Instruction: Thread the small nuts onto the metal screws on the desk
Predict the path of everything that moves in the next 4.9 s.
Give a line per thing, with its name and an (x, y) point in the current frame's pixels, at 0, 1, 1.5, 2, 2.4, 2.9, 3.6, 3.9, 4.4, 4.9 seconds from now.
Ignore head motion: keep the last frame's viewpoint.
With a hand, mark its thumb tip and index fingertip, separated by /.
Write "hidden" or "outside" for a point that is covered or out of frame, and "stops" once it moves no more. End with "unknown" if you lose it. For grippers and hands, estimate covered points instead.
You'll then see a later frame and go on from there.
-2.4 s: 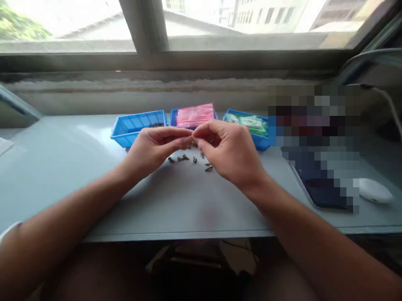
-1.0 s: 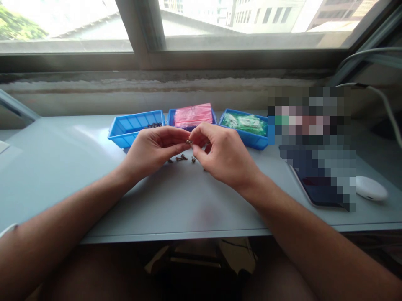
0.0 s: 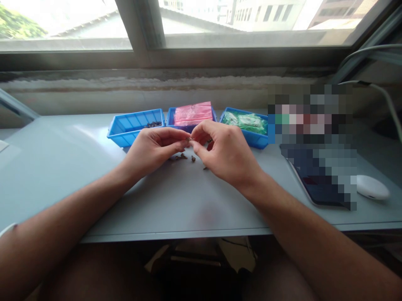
small metal screw: (190, 140) (190, 140) (191, 141) (192, 141) (181, 132) hidden hidden hidden hidden hidden
small metal screw: (193, 159) (193, 159) (193, 159) (193, 159) (192, 159) (192, 160) (191, 139) (193, 140) (193, 138) (190, 138)
left hand: (194, 146)/(191, 139) (193, 146)/(191, 139) (196, 149)/(195, 138) (191, 143)/(189, 136) (183, 136)/(177, 128) (154, 118)/(158, 109) (196, 143)/(194, 133) (197, 144)/(191, 139) (197, 140)/(193, 138) (192, 141)/(190, 135)
right hand: (196, 143)/(193, 145) (197, 143)/(193, 146) (199, 145)/(193, 146) (194, 146)/(195, 146) (191, 153)/(191, 152) (196, 159)/(188, 163) (198, 141)/(181, 128) (198, 140)/(186, 133) (199, 142)/(188, 137) (201, 141)/(190, 143)

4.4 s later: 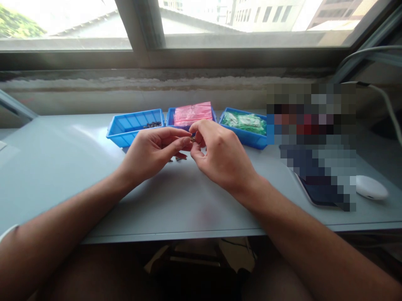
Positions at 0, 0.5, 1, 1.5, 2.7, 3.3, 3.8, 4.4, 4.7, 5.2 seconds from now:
left hand: (197, 141)/(193, 139) (192, 142)/(190, 136) (193, 147)/(191, 131) (199, 146)/(196, 141) (192, 150)/(183, 138) (199, 146)/(195, 136) (194, 147)/(190, 141) (196, 140)/(191, 144) (195, 147)/(195, 139) (197, 149)/(192, 133)
right hand: (199, 142)/(188, 138) (201, 142)/(190, 144) (199, 145)/(188, 138) (197, 146)/(190, 148) (189, 145)/(186, 143) (198, 144)/(193, 147) (195, 146)/(189, 144) (193, 143)/(192, 146) (199, 148)/(190, 149) (198, 148)/(189, 141)

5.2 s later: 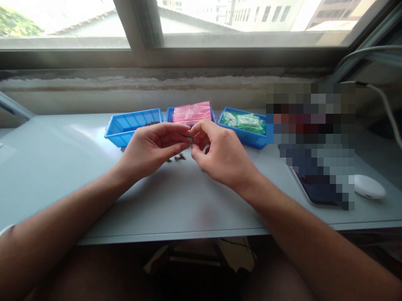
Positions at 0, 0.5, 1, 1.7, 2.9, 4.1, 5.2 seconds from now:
small metal screw: (191, 140) (188, 144) (183, 134) hidden hidden hidden hidden
left hand: (195, 149)/(191, 132) (197, 145)/(195, 140) (182, 138)/(189, 131) (168, 128)/(167, 120) (188, 147)/(195, 142) (194, 141)/(192, 141) (195, 144)/(192, 147)
right hand: (197, 148)/(188, 140) (195, 145)/(189, 147) (193, 142)/(189, 146) (194, 170)/(195, 159) (200, 144)/(182, 133) (194, 142)/(189, 145) (194, 144)/(188, 147)

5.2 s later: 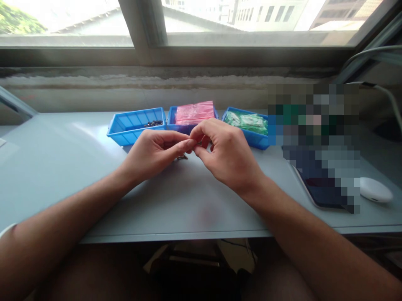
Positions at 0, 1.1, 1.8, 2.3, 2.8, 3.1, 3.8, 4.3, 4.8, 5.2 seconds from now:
small metal screw: hidden hidden (199, 154) (193, 141) (193, 139) (194, 140) (195, 140) (195, 146) (195, 135) (195, 140)
left hand: (199, 144)/(196, 147) (194, 145)/(192, 136) (168, 126)/(165, 122) (187, 137)/(191, 132) (194, 146)/(195, 139) (193, 147)/(197, 139) (193, 147)/(197, 140) (191, 151)/(199, 143) (203, 141)/(207, 132) (190, 143)/(199, 143)
right hand: (197, 144)/(192, 147) (196, 146)/(197, 144) (207, 151)/(195, 157) (203, 142)/(195, 144) (202, 142)/(197, 144) (200, 148)/(197, 145) (201, 144)/(196, 145) (202, 152)/(196, 151) (195, 142)/(199, 146) (201, 144)/(196, 141)

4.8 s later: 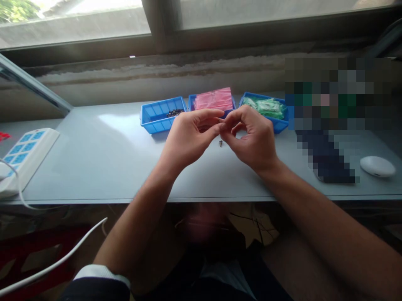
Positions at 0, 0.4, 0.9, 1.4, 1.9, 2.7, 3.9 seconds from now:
small metal screw: (222, 123) (222, 127) (227, 112) (219, 121) (220, 118) (221, 124) (222, 119)
left hand: (229, 128)/(231, 120) (217, 130)/(225, 129) (223, 116)/(230, 105) (219, 118)/(220, 117) (217, 123)/(219, 117) (218, 128)/(226, 107) (221, 123)/(219, 113)
right hand: (221, 129)/(225, 132) (227, 130)/(222, 128) (225, 116)/(226, 105) (218, 124)/(222, 126) (224, 123)/(219, 119) (223, 129)/(226, 121) (222, 125)/(223, 119)

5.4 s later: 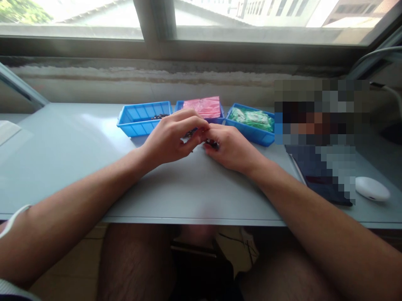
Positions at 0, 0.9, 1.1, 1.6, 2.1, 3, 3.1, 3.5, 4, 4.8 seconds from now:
small metal screw: hidden (206, 124) (205, 128) (205, 129) (207, 129) (210, 128) (201, 152) (201, 152) (205, 146) (212, 137)
small metal nut: hidden hidden hidden hidden (208, 128) (211, 125) (210, 126) (211, 124) (213, 120) (211, 120)
left hand: (200, 133)/(209, 133) (203, 129)/(211, 121) (203, 133)/(214, 125) (206, 132)/(220, 122) (209, 133)/(219, 120) (217, 130)/(219, 129) (214, 130)/(215, 129) (206, 127)/(211, 124) (238, 223)/(221, 218) (211, 141)/(216, 138)
right hand: (211, 146)/(198, 148) (210, 129)/(208, 126) (210, 132)/(209, 130) (211, 134)/(209, 131) (212, 133)/(209, 131) (214, 129)/(214, 131) (216, 130)/(211, 132) (215, 128)/(212, 129) (216, 121)/(215, 125) (213, 121)/(213, 126)

